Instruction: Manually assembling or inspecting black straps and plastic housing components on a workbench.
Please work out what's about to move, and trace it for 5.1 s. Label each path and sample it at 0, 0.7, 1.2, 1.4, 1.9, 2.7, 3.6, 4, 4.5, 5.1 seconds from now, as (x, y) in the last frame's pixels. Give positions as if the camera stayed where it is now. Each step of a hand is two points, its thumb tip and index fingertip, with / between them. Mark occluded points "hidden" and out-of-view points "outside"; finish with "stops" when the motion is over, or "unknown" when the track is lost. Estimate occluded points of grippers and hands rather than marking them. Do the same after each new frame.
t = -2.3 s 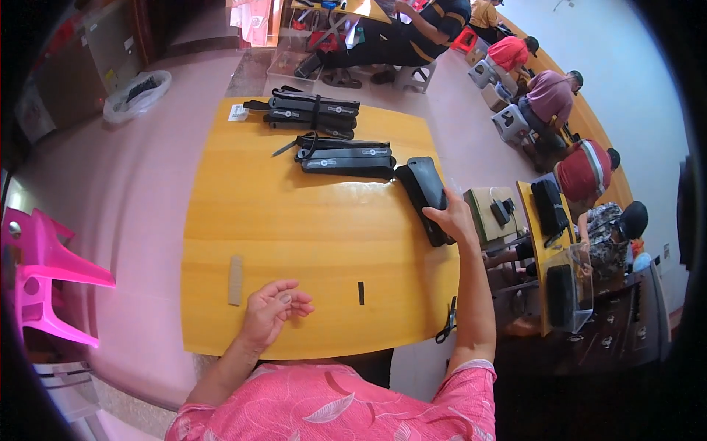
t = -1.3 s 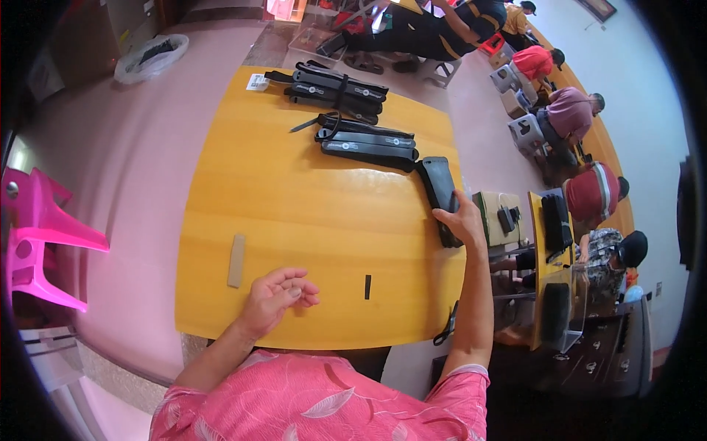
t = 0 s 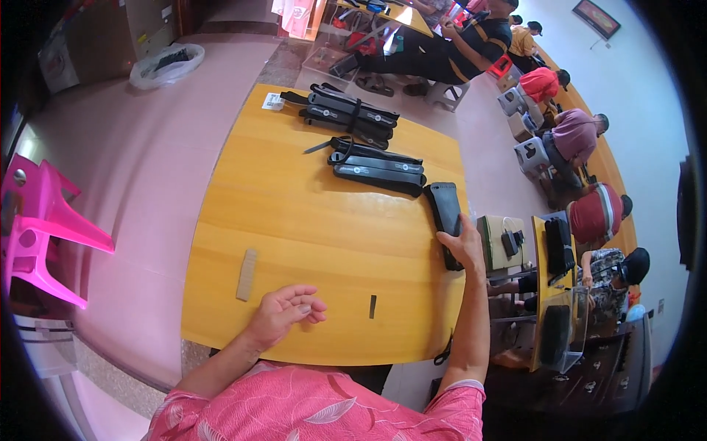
left hand: (307, 308)/(315, 291) (328, 320)/(334, 301) (427, 251)/(436, 235) (426, 252)/(436, 237) (438, 252)/(443, 233) (436, 251)/(442, 230) (438, 253)/(442, 234) (438, 252)/(442, 234) (438, 252)/(441, 234) (406, 217)/(410, 208)
right hand: (442, 236)/(461, 217) (446, 234)/(460, 218) (444, 236)/(460, 218) (447, 237)/(463, 218) (466, 231)/(464, 216) (479, 229)/(483, 218) (446, 244)/(464, 213) (447, 242)/(463, 213) (448, 242)/(464, 215) (410, 208)/(418, 187)

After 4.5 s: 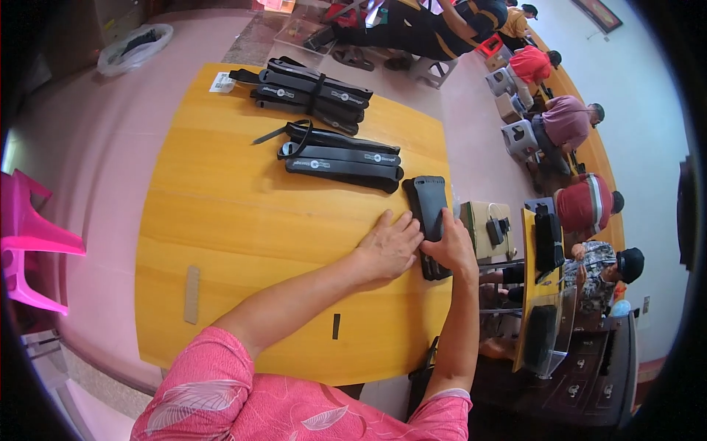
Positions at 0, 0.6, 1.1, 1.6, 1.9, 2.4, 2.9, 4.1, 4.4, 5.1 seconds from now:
loosely tied bundle of black straps: (341, 159) (341, 159) (328, 155) (330, 177) (329, 189) (328, 194) (329, 192) (308, 193) (303, 194) (323, 177)
thin stack of black logo straps: hidden hidden hidden hidden (294, 176) (309, 147) (249, 161) (432, 232) (521, 290) (379, 334)
left hand: (414, 258)/(419, 235) (375, 220)/(380, 209) (288, 143)/(276, 128) (241, 149)/(236, 135) (289, 172)/(287, 171) (289, 142)/(282, 153) (207, 203)/(212, 187) (238, 203)/(244, 199) (234, 189)/(236, 186) (277, 195)/(290, 166)
right hand: (426, 244)/(447, 211) (380, 208)/(391, 183) (319, 151)/(326, 133) (307, 179)/(307, 160) (301, 196)/(299, 176) (304, 203)/(302, 189) (295, 199)/(300, 184) (447, 232)/(443, 230) (529, 294)/(524, 290) (407, 333)/(399, 320)

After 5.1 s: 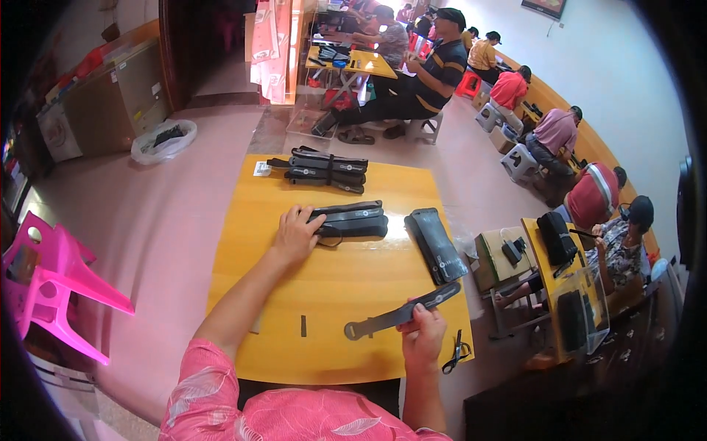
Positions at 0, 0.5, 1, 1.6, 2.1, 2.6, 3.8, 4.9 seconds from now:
thin stack of black logo straps: (402, 313) (367, 307) (307, 337) (312, 356) (291, 319) (292, 318) (307, 323) (286, 315)
left hand: (317, 240)/(324, 217) (315, 301)/(314, 281) (310, 330)/(311, 315) (321, 352)/(326, 332) (328, 351)/(330, 340) (307, 354)/(310, 350) (317, 375)/(316, 366) (314, 361)/(309, 352)
right hand: (422, 308)/(415, 301) (383, 303)/(378, 298) (305, 351)/(313, 335) (336, 331)/(332, 317) (343, 349)/(345, 343) (322, 365)/(320, 362) (324, 376)/(325, 374) (322, 369)/(325, 366)

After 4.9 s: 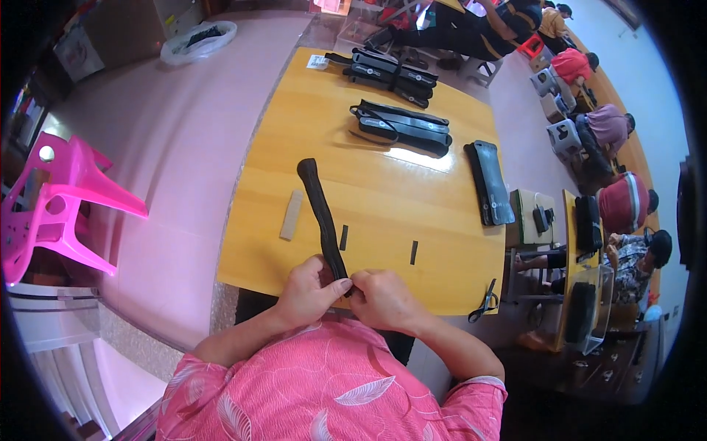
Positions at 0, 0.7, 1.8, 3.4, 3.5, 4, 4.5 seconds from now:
loosely tied bundle of black straps: (403, 128) (403, 128) (403, 128) (403, 128) (400, 126) (396, 109) (401, 108)
thin stack of black logo straps: (326, 226) (343, 239) (322, 241) (286, 217) (287, 215) (285, 208) (295, 208)
single black buckle strap: hidden hidden (325, 282) (387, 166) (387, 153) stops
left hand: (348, 285)/(344, 273) (341, 308)/(346, 296) (334, 305)/(340, 294) (297, 266)/(299, 240) (298, 267)/(300, 239) (296, 262)/(299, 234) (305, 258)/(307, 232)
right hand: (356, 295)/(359, 291) (351, 313)/(354, 305) (359, 287)/(356, 276) (432, 181)/(441, 173) (424, 165)/(431, 141) (403, 127)/(397, 101) (388, 170)/(387, 159)

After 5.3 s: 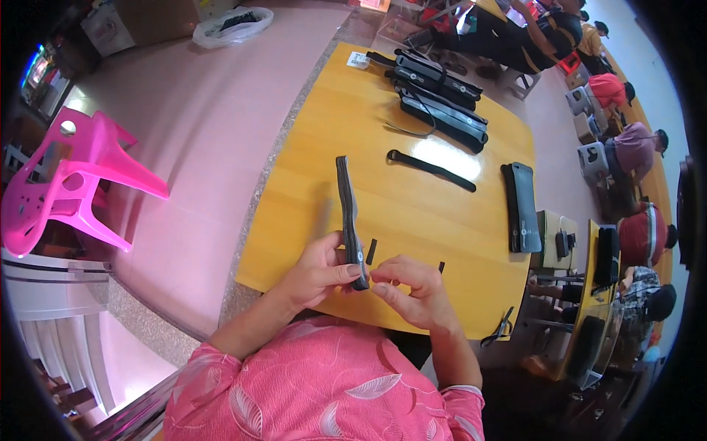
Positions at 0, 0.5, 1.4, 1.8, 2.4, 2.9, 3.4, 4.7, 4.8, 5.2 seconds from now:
thin stack of black logo straps: (350, 224) (353, 238) (357, 246) (363, 251) (359, 249) (385, 249) (361, 264) (350, 249) (359, 246) (361, 190)
left hand: (359, 270)/(360, 246) (365, 290)/(365, 259) (366, 298)/(367, 272) (365, 304)/(367, 288) (362, 305)/(369, 292) (358, 318)/(377, 303) (358, 311)/(374, 286) (357, 310)/(367, 278) (355, 326)/(371, 294) (336, 258)/(386, 237)
right hand: (379, 290)/(376, 278) (378, 305)/(374, 296) (385, 317)/(377, 304) (377, 326)/(378, 321) (379, 319)/(377, 315) (362, 323)/(372, 323) (388, 328)/(387, 326) (369, 323)/(371, 321) (378, 298)/(382, 296) (404, 218)/(409, 212)

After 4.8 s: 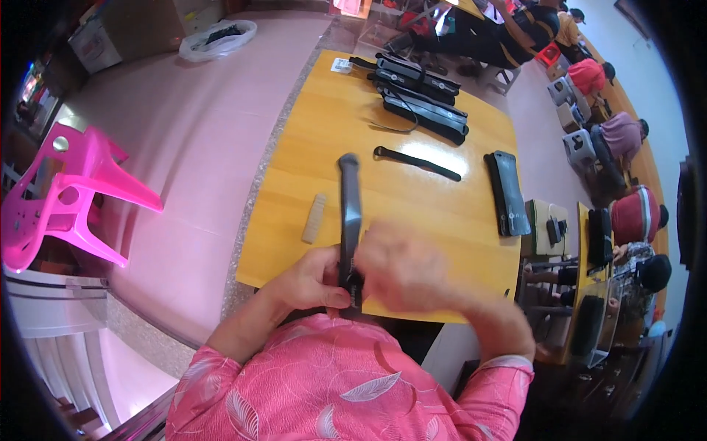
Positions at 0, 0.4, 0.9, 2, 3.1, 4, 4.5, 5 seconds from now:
thin stack of black logo straps: (350, 229) (348, 170) (333, 117) (370, 229) (286, 220) (340, 228) (341, 234) (340, 228)
single black buckle strap: hidden hidden (388, 120) (433, 144) (406, 184) (410, 173) stops
left hand: (353, 305)/(365, 276) (330, 237)/(374, 220) (344, 276)/(358, 261) (325, 283)/(365, 260) (281, 257)/(307, 231) (345, 252)/(354, 237) (353, 283)/(355, 240) (353, 286)/(357, 241)
right hand: (373, 276)/(376, 272) (387, 192)/(391, 185) (401, 115)/(402, 111) (474, 102)/(480, 100) (455, 192)/(450, 193) (382, 285)/(379, 274) (374, 301)/(365, 289) (374, 292)/(368, 282)

